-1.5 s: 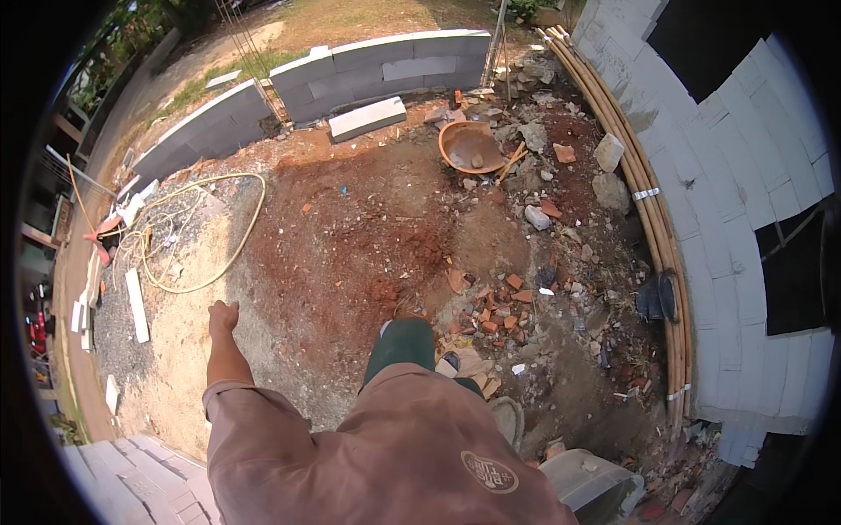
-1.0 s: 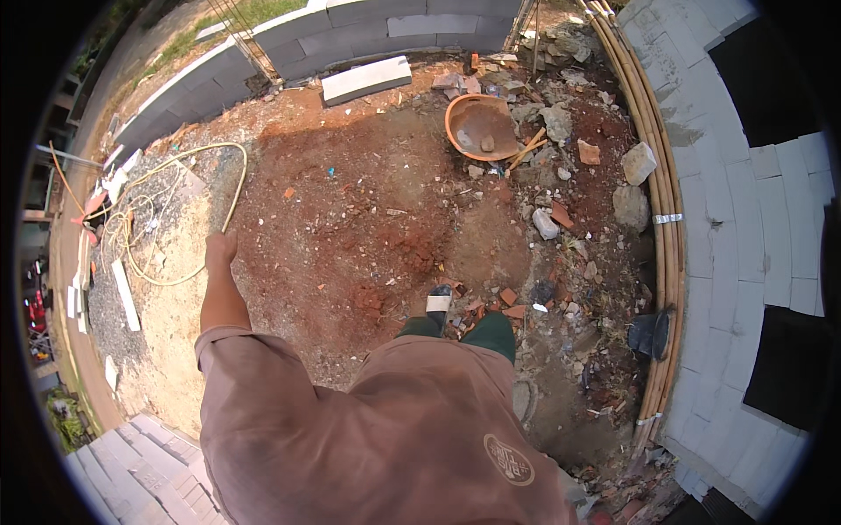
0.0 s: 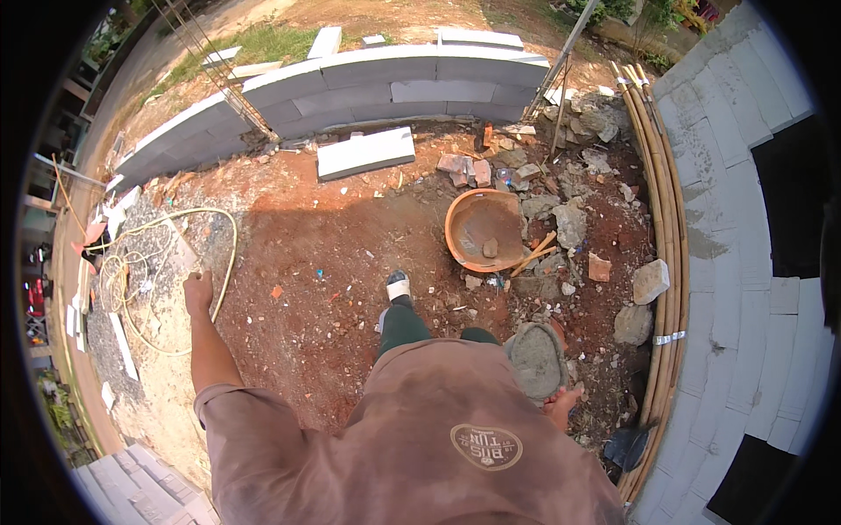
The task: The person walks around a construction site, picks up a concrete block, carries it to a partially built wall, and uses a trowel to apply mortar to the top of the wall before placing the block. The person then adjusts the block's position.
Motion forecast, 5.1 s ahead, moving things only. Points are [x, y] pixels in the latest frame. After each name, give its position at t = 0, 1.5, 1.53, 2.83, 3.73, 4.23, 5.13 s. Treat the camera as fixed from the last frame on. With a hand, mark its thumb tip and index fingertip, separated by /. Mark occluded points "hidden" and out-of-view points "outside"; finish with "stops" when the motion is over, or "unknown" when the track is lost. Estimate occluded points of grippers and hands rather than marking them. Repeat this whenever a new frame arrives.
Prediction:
bucket of mortar: [536, 360] [454, 121] [450, 125] [459, 129] stops
reddish-brown brick: [453, 165] [453, 165] [453, 165] [456, 179] [513, 64] [442, 53] hidden
left hand: [206, 277]/[197, 282] [266, 194]/[253, 195] [264, 203]/[249, 205] [414, 154]/[410, 144] [425, 152]/[420, 146] [424, 150]/[417, 143] [415, 151]/[412, 143]
right hand: [583, 391]/[560, 391] [457, 122]/[458, 130] [455, 126]/[456, 134] [460, 176]/[472, 180] [511, 58]/[523, 57] [454, 29]/[461, 28] [485, 190]/[501, 193]

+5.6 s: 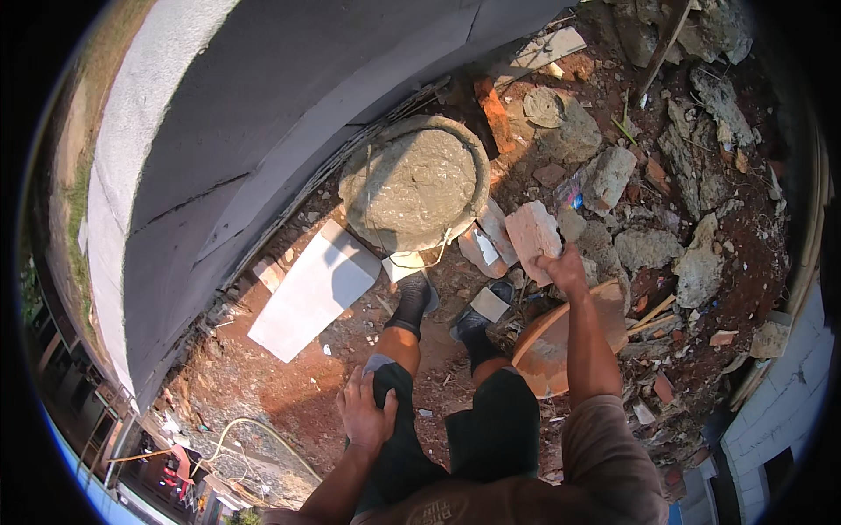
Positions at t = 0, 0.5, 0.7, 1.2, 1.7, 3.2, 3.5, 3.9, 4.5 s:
mortar-crusted broken brick: [534, 239] hidden hidden [178, 132] stops
pale plastered brick chunk: [497, 230] [497, 230] [497, 230] [497, 230] [499, 231] [238, 83] stops
pinkish brick piece with yellow edge: [480, 252] [480, 252] [480, 252] [480, 252] [480, 252] [480, 252] [480, 252] [490, 233] [509, 363]
small grey tile shard: [486, 248] [486, 248] [486, 248] [486, 248] [486, 248] [133, 357] [523, 285] hidden hidden
left hand: [392, 395]/[370, 373] [410, 377]/[391, 357] [407, 378]/[387, 359] [404, 384]/[382, 364] [401, 401]/[382, 379] [407, 381]/[387, 364] [413, 394]/[393, 373] [399, 407]/[381, 385] [416, 388]/[398, 369]

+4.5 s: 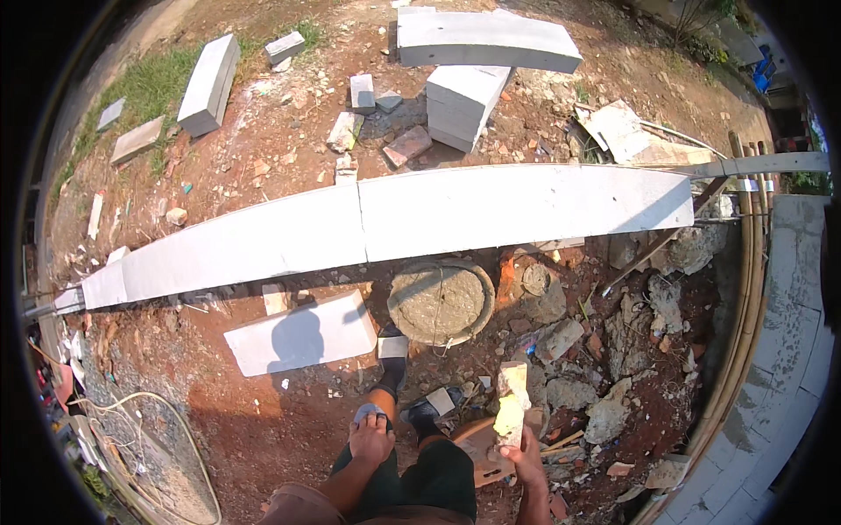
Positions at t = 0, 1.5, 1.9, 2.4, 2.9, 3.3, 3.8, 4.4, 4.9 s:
bucket of mortar: [440, 302] [440, 302] [440, 302] [440, 302] [440, 302] [446, 297] [442, 305] outside outside
pinkish brick piece with yellow edge: [511, 404] hidden hidden [435, 149] stops
orange brick: [506, 277] [497, 272] [524, 305] [684, 311] [557, 125] [487, 148] stops
left hand: [392, 434]/[380, 417] [410, 401]/[394, 382] [413, 403]/[394, 385] [392, 410]/[374, 403] outside outside [479, 523]/[477, 518] unknown
right hand: [503, 446]/[512, 423] [494, 289]/[509, 288] [529, 315]/[536, 312] [742, 343]/[737, 320] [612, 95]/[613, 99] [438, 321]/[463, 318] [446, 331]/[459, 336] unknown

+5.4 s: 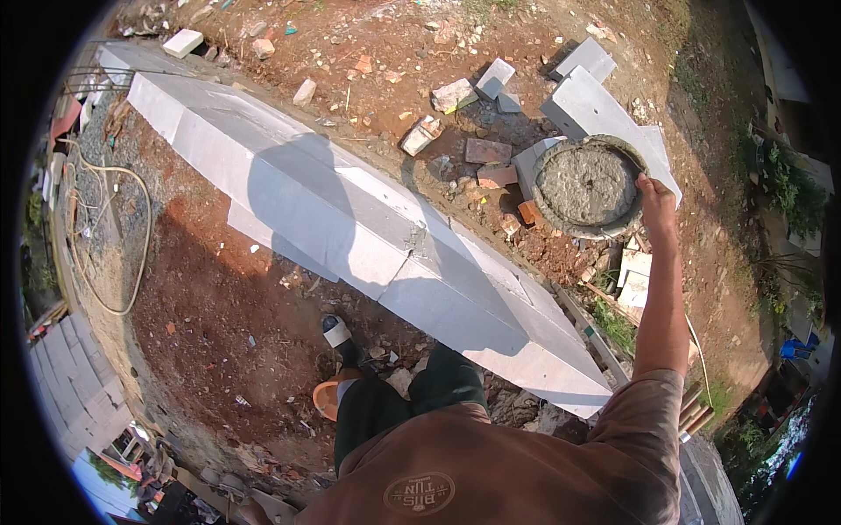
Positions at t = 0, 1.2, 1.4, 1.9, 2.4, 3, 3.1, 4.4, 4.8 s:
bucket of mortar: [590, 186] [593, 176] [596, 167] [596, 169] [596, 169] hidden hidden hidden hidden
left hand: [246, 492]/[240, 501] [283, 455]/[279, 458] [275, 491]/[273, 496] [305, 520]/[302, 522] [338, 463]/[337, 462] [325, 461]/[333, 459] [329, 467]/[338, 464] [328, 446]/[334, 442] [322, 509]/[329, 502]
right hand: [643, 176]/[641, 181] [674, 153]/[670, 161] [670, 154]/[666, 162] [663, 212]/[669, 216] [648, 249]/[654, 250] [275, 196]/[308, 168] [248, 216]/[273, 203] [178, 414]/[178, 410] [179, 389]/[178, 383]

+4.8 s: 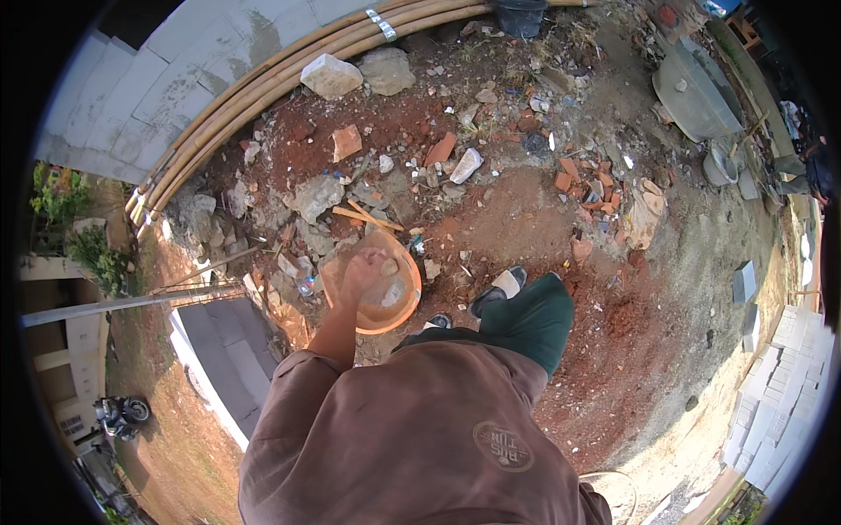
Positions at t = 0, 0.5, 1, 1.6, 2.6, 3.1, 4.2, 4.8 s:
left hand: [383, 253]/[377, 253] [400, 306]/[393, 314] [480, 151]/[465, 167] outside [521, 147]/[512, 161] [517, 106]/[506, 113] [562, 7]/[555, 11] [605, 4]/[599, 10]
right hand: [536, 433]/[532, 435] [627, 253]/[624, 256] [679, 185]/[679, 194] [690, 176]/[689, 183] [690, 183]/[686, 190] [673, 306]/[666, 316] [700, 132]/[697, 141] [714, 78]/[717, 88]

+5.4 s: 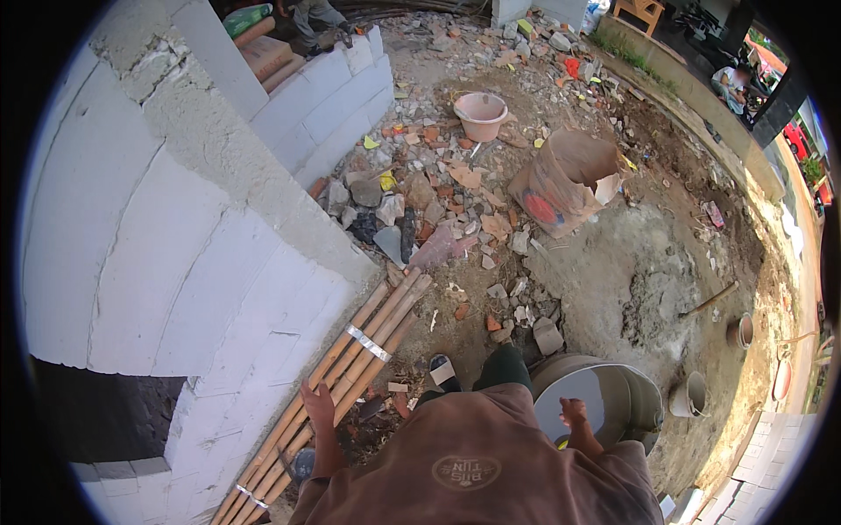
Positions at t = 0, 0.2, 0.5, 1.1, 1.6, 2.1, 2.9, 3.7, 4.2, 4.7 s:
pink bucket with yellow handle: [481, 115] [481, 115] [481, 115] [484, 113] [472, 168] [497, 239] [609, 428] [586, 414] [612, 438] [601, 523]
left hand: [322, 384]/[305, 380] [283, 254]/[250, 248] [258, 179]/[211, 199] [255, 169]/[218, 180] [256, 177]/[210, 202] [325, 204]/[289, 194] [603, 457]/[597, 453] [556, 405]/[551, 408] [640, 443]/[630, 445] [671, 520]/[664, 513]
right hand: [561, 399]/[561, 404] [554, 344]/[552, 352] [510, 210]/[515, 213] [493, 125]/[496, 135] [498, 187]/[499, 188] [535, 291]/[537, 286] [595, 462]/[594, 462] [575, 411]/[578, 412] [592, 460]/[587, 462] outside

